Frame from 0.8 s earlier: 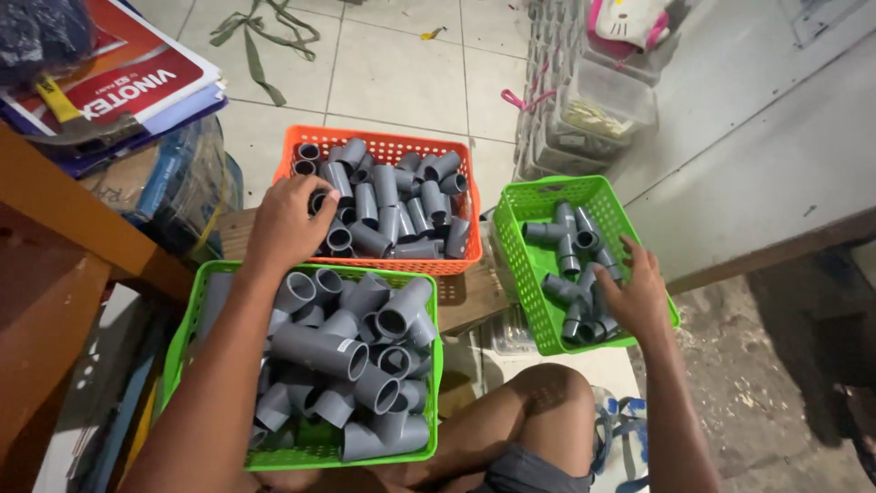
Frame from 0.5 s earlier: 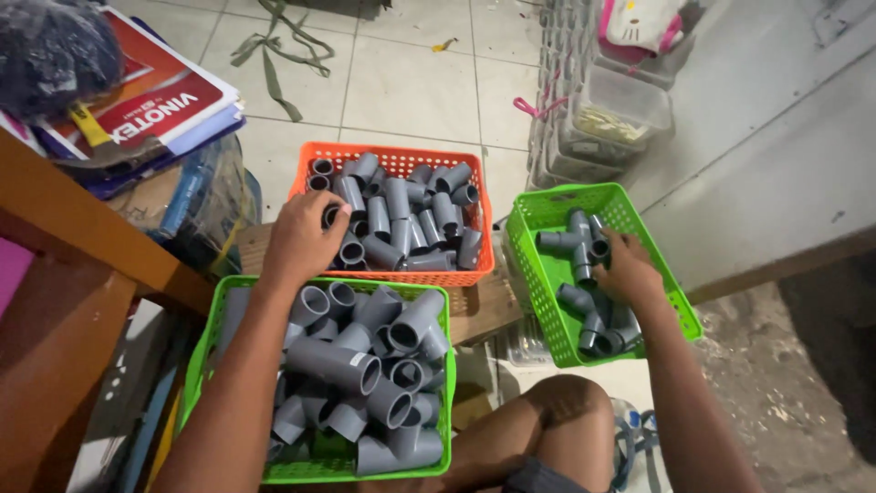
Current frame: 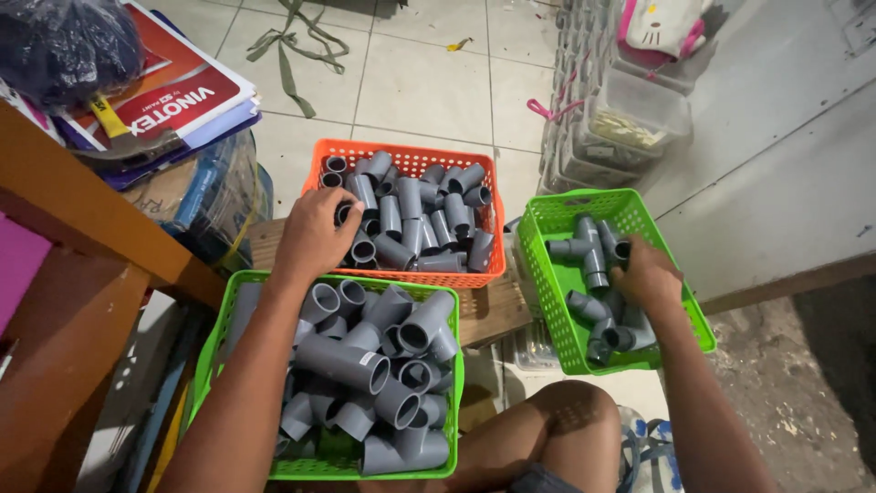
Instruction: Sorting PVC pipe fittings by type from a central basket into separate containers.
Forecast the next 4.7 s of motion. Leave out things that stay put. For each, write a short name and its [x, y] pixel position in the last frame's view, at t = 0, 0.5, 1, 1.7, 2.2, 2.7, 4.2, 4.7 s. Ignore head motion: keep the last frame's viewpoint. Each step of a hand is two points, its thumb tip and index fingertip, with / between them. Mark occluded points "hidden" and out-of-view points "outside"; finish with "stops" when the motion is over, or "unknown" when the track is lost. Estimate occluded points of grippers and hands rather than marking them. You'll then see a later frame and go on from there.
gray PVC tee fitting: [616, 252] [616, 230] [419, 245] [374, 221] [374, 230] [376, 229] [381, 220] [427, 212]
left hand: [362, 209]/[357, 205] [362, 207]/[356, 205] [338, 187]/[353, 182] [349, 196]/[342, 216] [374, 223]/[351, 225] [370, 214]/[347, 226] [335, 191]/[343, 204] [345, 190]/[338, 212]
right hand: [615, 272]/[626, 245] [626, 226]/[651, 211] [436, 241]/[452, 195] [431, 215]/[433, 203] [417, 226]/[409, 211] [423, 223]/[418, 215] [434, 227]/[432, 214] [475, 225]/[468, 214]

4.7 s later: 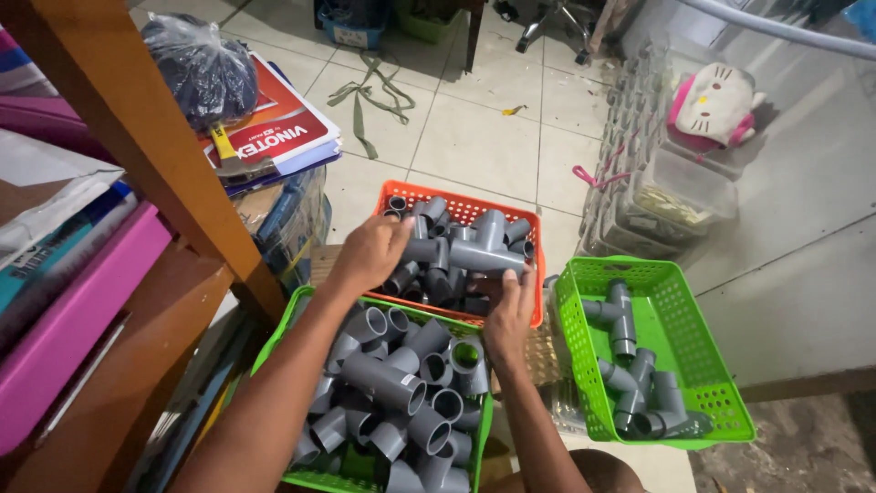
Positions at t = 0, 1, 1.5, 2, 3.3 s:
gray PVC tee fitting: [487, 255] [493, 263] [489, 255] [423, 362] hidden
left hand: [414, 226]/[401, 244] [438, 207]/[438, 217] [399, 248]/[399, 237] [395, 247]/[401, 241] [394, 259]/[398, 245]
right hand: [523, 274]/[517, 263] [526, 281]/[528, 264] [515, 272]/[520, 258] [458, 391]/[461, 344] [422, 434]/[401, 437]

